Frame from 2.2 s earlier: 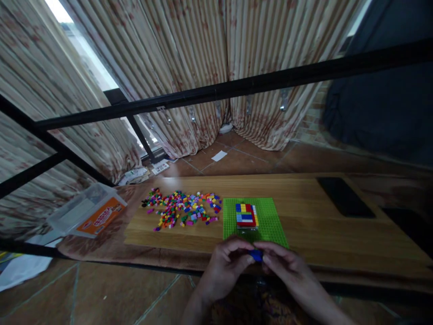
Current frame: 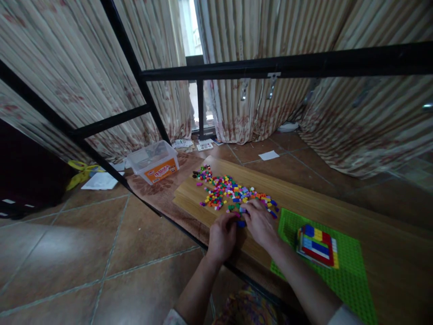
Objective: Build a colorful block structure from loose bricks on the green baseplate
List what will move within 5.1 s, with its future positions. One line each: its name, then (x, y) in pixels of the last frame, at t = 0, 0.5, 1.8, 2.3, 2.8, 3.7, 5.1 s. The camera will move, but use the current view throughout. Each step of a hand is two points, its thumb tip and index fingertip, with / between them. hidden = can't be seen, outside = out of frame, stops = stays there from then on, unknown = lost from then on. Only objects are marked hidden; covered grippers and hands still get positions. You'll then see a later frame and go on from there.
small pale blue-green brick piece: (243, 209) (250, 213) (288, 257) (277, 260) (259, 251) (253, 246) hidden
small indigo brick: hidden hidden (293, 262) (389, 271) (300, 253) hidden hidden
left hand: (234, 225)/(240, 216) (237, 221)/(238, 214) (297, 264)/(299, 257) (288, 265)/(279, 258) (267, 254)/(260, 242) (260, 254)/(255, 245) (240, 228)/(245, 219)
right hand: (246, 213)/(240, 209) (250, 216)/(248, 212) (297, 254)/(288, 246) (410, 275)/(393, 263) (301, 254)/(293, 239) (257, 251)/(252, 243) (270, 241)/(261, 230)

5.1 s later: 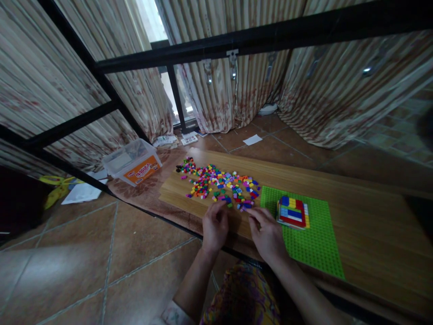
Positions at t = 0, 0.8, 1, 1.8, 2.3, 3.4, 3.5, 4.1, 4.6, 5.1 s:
small pale blue-green brick piece: hidden hidden (243, 220) (287, 240) (309, 200) (306, 204) (305, 201) hidden hidden hidden
left hand: (225, 212)/(228, 202) (231, 212)/(233, 210) (245, 221)/(244, 220) (288, 235)/(282, 237) (284, 194)/(286, 192) (303, 197)/(304, 206) (302, 195)/(302, 205) (226, 203)/(227, 204) (225, 209)/(228, 209) (225, 213)/(230, 213)
right hand: (252, 218)/(244, 210) (252, 217)/(243, 210) (251, 225)/(242, 217) (296, 242)/(289, 240) (314, 202)/(306, 201) (306, 204)/(301, 202) (308, 206)/(304, 202) (308, 231)/(301, 225) (246, 216)/(239, 214) (230, 196)/(226, 196)

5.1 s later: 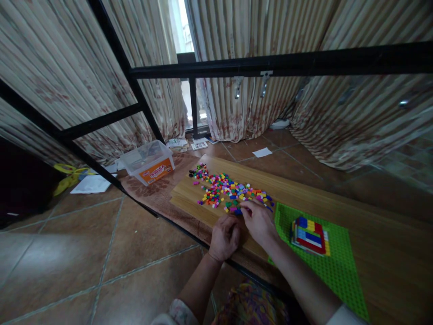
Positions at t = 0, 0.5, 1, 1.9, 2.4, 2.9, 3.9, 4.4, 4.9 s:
small light blue brick: hidden hidden hidden hidden hidden hidden (330, 242) (332, 232) (329, 230)
right hand: (244, 208)/(239, 207) (233, 200)/(229, 192) (262, 218)/(254, 213) (257, 222)/(252, 222) (278, 253)/(268, 246) (260, 227)/(255, 222) (332, 244)/(331, 241) (337, 231)/(330, 232) (335, 228)/(329, 229)

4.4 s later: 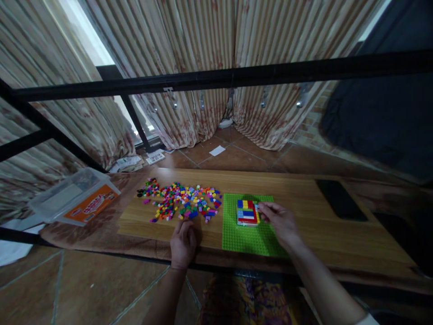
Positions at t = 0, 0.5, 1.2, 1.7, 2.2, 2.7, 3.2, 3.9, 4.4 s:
small lavender brick: hidden hidden hidden hidden hidden hidden (203, 219) (251, 217) (256, 208)
right hand: (258, 205)/(258, 206) (258, 202)/(259, 204) (255, 202)/(254, 203) (257, 203)/(254, 204) (252, 217)/(248, 212) (216, 229)/(209, 226) (210, 219)/(206, 222) (252, 221)/(251, 219) (258, 209)/(258, 210)

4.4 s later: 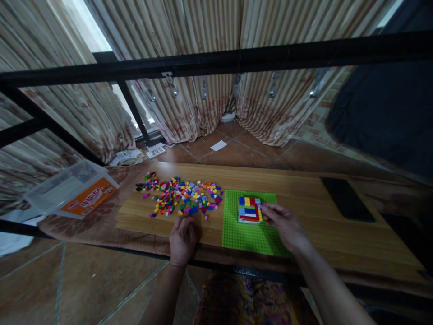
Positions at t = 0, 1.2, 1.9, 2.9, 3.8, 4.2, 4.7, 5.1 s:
small lavender brick: hidden hidden hidden hidden (237, 242) (257, 246) (269, 237) (266, 211)
small sky blue brick: hidden hidden hidden hidden (234, 244) (253, 250) (263, 255) (245, 244)
left hand: (189, 225)/(195, 223) (189, 225)/(195, 224) (188, 226)/(196, 226) (191, 230)/(197, 227) (237, 251)/(237, 243) (258, 255)/(258, 248) (267, 258)/(264, 250) (250, 248)/(244, 241)
right hand: (261, 207)/(260, 208) (257, 203)/(257, 199) (233, 228)/(233, 214) (190, 188)/(188, 186) (240, 250)/(236, 239) (258, 253)/(254, 247) (271, 243)/(264, 236) (266, 213)/(264, 210)

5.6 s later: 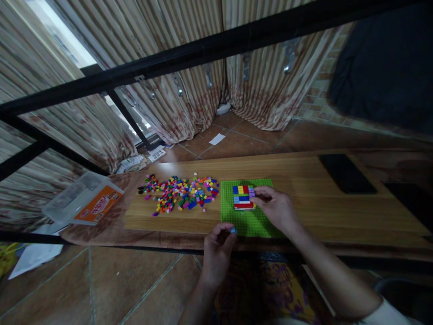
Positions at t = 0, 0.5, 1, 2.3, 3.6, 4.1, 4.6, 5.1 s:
small sky blue brick: (233, 230) (230, 230) (230, 230) (237, 213) (244, 199) (247, 202) (247, 200) (248, 198)
left hand: (238, 234)/(234, 228) (235, 233)/(231, 228) (234, 232)/(230, 228) (241, 217)/(238, 213) (245, 200)/(246, 192) (247, 208)/(248, 195) stops
right hand: (251, 197)/(252, 192) (253, 187)/(255, 185) (248, 190)/(252, 185) (263, 190)/(259, 189) (271, 194)/(266, 194) stops

